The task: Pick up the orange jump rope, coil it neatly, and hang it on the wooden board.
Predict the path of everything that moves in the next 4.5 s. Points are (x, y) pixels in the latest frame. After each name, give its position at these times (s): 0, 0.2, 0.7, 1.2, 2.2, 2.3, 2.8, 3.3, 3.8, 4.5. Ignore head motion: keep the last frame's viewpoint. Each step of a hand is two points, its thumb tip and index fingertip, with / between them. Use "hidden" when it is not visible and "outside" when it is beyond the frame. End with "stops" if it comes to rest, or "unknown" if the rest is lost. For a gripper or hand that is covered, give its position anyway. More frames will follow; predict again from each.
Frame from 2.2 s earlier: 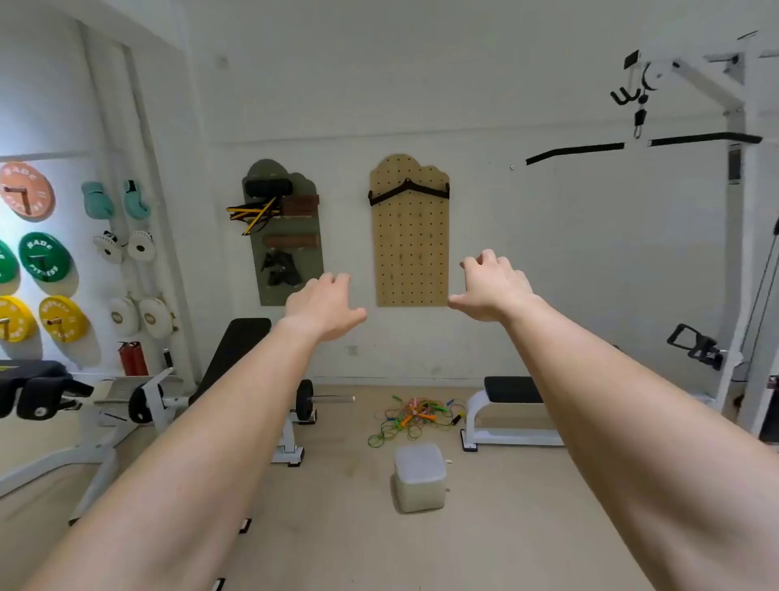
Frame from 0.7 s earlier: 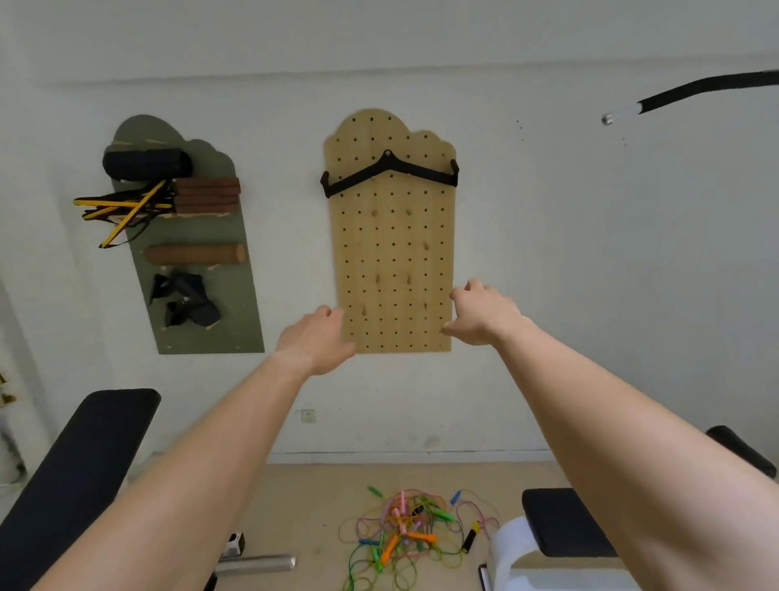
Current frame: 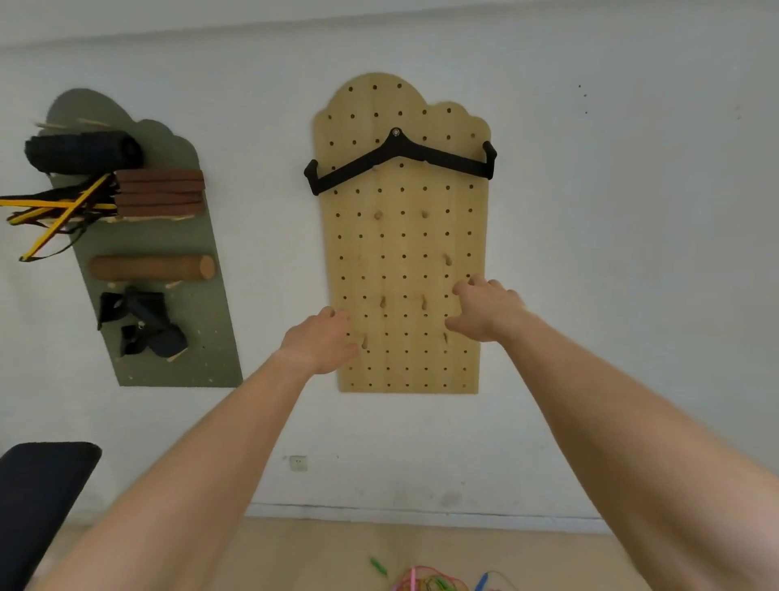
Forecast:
left hand: (355, 342)/(347, 313) (380, 320)/(369, 297) (375, 320)/(371, 301) (390, 408)/(386, 392) (399, 587)/(390, 568) outside/(391, 578) outside outside outside outside
right hand: (451, 322)/(458, 293) (455, 302)/(458, 281) (428, 306)/(434, 290) (427, 402)/(434, 388) (419, 570)/(423, 552) (421, 580)/(425, 561) outside outside outside outside

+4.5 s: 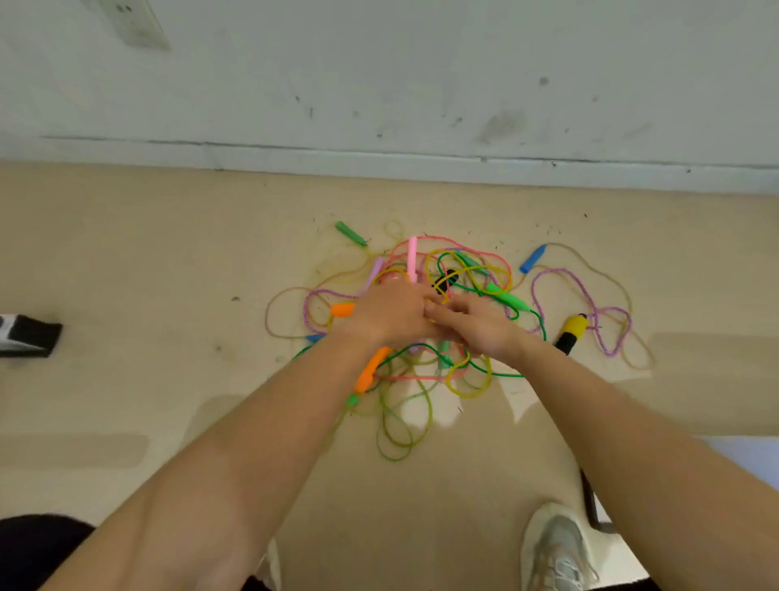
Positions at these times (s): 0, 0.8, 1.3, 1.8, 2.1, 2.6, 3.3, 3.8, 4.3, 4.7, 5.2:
orange-handled jump rope with yellow cord: (408, 319) (408, 324) (345, 304) (293, 286) (359, 321) (373, 308) (327, 270) (249, 245) (352, 364) (369, 336) (335, 241)
left hand: (451, 328)/(438, 305) (449, 350)/(444, 351) (364, 188)/(366, 213) (312, 202)/(323, 217) (405, 288)/(410, 294) (378, 185)/(389, 223) (279, 123)/(298, 145) (243, 159)/(260, 177) (374, 301)/(392, 345) (361, 210)/(377, 252) (229, 98)/(256, 140)
right hand: (423, 309)/(445, 328) (478, 175)/(456, 189) (409, 306)/(376, 341) (437, 308)/(430, 321) (446, 230)/(423, 235) (442, 305)/(408, 304) (393, 357)/(405, 280) (410, 319)/(415, 353) (527, 167)/(493, 193) (548, 199)/(496, 259) (449, 392)/(434, 417)

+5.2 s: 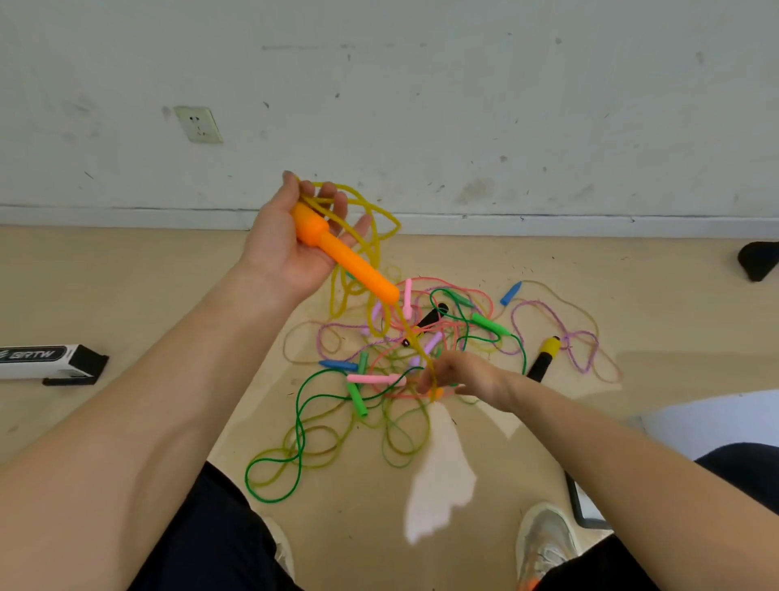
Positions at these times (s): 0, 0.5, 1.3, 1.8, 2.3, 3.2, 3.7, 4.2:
orange-handled jump rope with yellow cord: (351, 258) (343, 339) (395, 349) (395, 364) (385, 363) (418, 360) (393, 358) (401, 341)
left hand: (298, 173)/(314, 192) (356, 282)/(336, 299) (420, 283)/(433, 316) (424, 332)/(435, 333) (424, 313)/(435, 332) (421, 291)/(426, 310) (376, 284)/(392, 293) (387, 274)/(394, 267)
right hand: (433, 368)/(423, 390) (428, 299)/(413, 301) (471, 261)/(456, 260) (421, 295)/(408, 302) (421, 302)/(428, 305) (430, 269)/(444, 294) (408, 316)/(396, 317) (404, 304)/(383, 304)

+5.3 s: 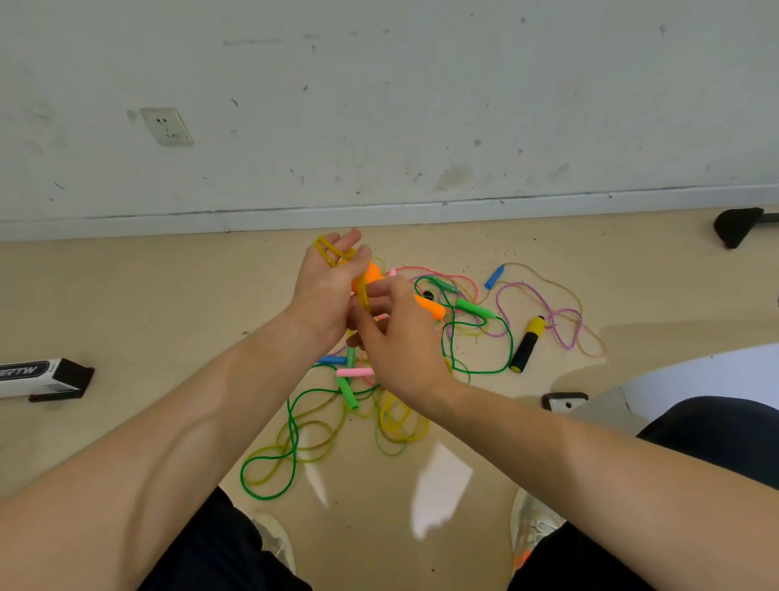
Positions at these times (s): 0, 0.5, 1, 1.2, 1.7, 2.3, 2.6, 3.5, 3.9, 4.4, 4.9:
orange-handled jump rope with yellow cord: (380, 292) (355, 275) (369, 306) (372, 304) (373, 275) (389, 281) (395, 284) (384, 311) (384, 314) (374, 271) (378, 275)
left hand: (364, 251)/(350, 237) (332, 245)/(327, 226) (360, 278)/(360, 240) (359, 273)/(357, 230) (356, 254)/(337, 213) (393, 265)/(353, 235) (399, 276)/(353, 243) (381, 305)/(373, 247) (383, 310)/(373, 246) (377, 260)/(331, 229) (377, 262)/(331, 255)
right hand: (358, 304)/(365, 293) (375, 311)/(390, 346) (399, 284)/(397, 287) (400, 273)/(392, 283) (385, 284)/(371, 299) (385, 284)/(372, 330) (381, 312)/(379, 325) (414, 302)/(410, 310) (411, 284)/(420, 311) (375, 297)/(359, 291) (365, 336)/(368, 271)

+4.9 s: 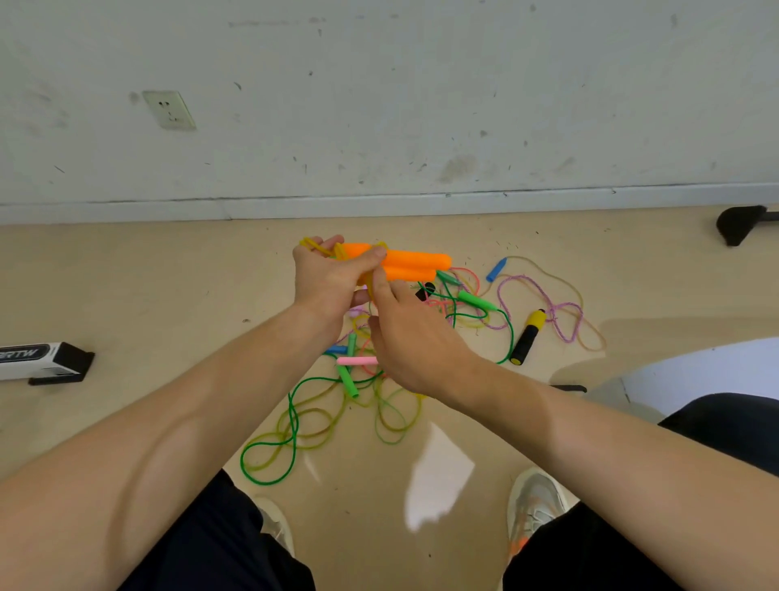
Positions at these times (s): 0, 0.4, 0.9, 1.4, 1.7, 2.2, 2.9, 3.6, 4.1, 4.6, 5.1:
orange-handled jump rope with yellow cord: (383, 261) (373, 253) (395, 310) (375, 263) (378, 268) (369, 262) (389, 294) (372, 262) (377, 267) (376, 269) (380, 288)
left hand: (383, 248)/(336, 240) (366, 240)/(340, 231) (397, 310)/(384, 250) (379, 254)/(335, 201) (369, 250)/(335, 231) (367, 251)/(331, 240) (380, 291)/(370, 242) (380, 260)/(336, 208) (382, 252)/(328, 239) (373, 257)/(353, 240) (384, 288)/(349, 231)
right hand: (370, 321)/(373, 256) (393, 289)/(403, 323) (412, 285)/(431, 307) (397, 277)/(373, 263) (394, 291)/(385, 251) (385, 309)/(362, 280) (412, 298)/(420, 313) (387, 293)/(375, 289) (374, 323)/(376, 265) (406, 300)/(451, 312) (411, 280)/(396, 292)

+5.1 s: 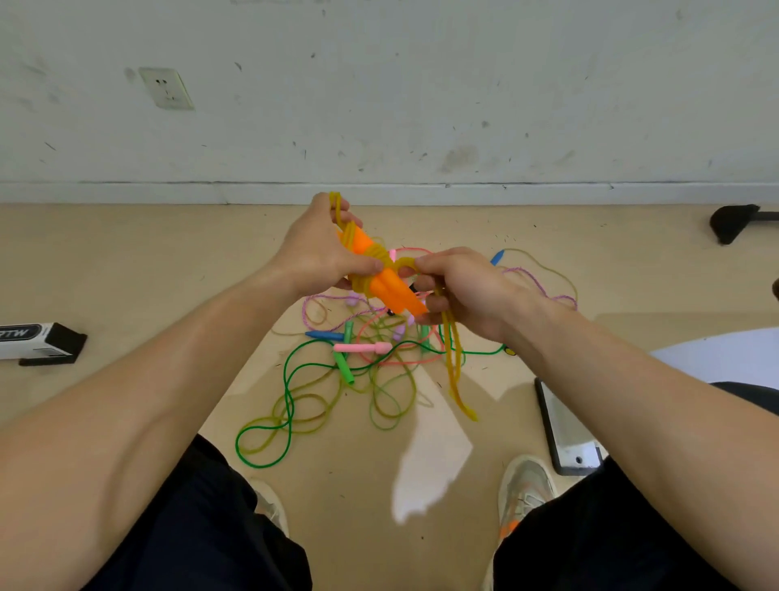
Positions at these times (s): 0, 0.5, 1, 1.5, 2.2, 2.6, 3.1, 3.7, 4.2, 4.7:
orange-handled jump rope with yellow cord: (382, 271) (378, 250) (380, 253) (373, 238) (383, 253) (375, 249) (382, 255) (376, 250) (395, 264) (391, 260)
left hand: (386, 270)/(352, 213) (384, 238)/(326, 213) (386, 242)/(330, 230) (366, 222)/(361, 229) (390, 245)/(337, 218) (372, 238)/(343, 223) (377, 245)/(335, 213) (391, 242)/(328, 217) (404, 281)/(372, 217) (418, 290)/(387, 217)
right hand: (414, 263)/(398, 275) (390, 288)/(368, 266) (382, 290)/(368, 247) (394, 282)/(386, 281) (382, 290)/(381, 305) (399, 289)/(431, 320) (433, 277)/(424, 288) (425, 282)/(418, 289) (431, 289)/(427, 298) (436, 270)/(397, 272)

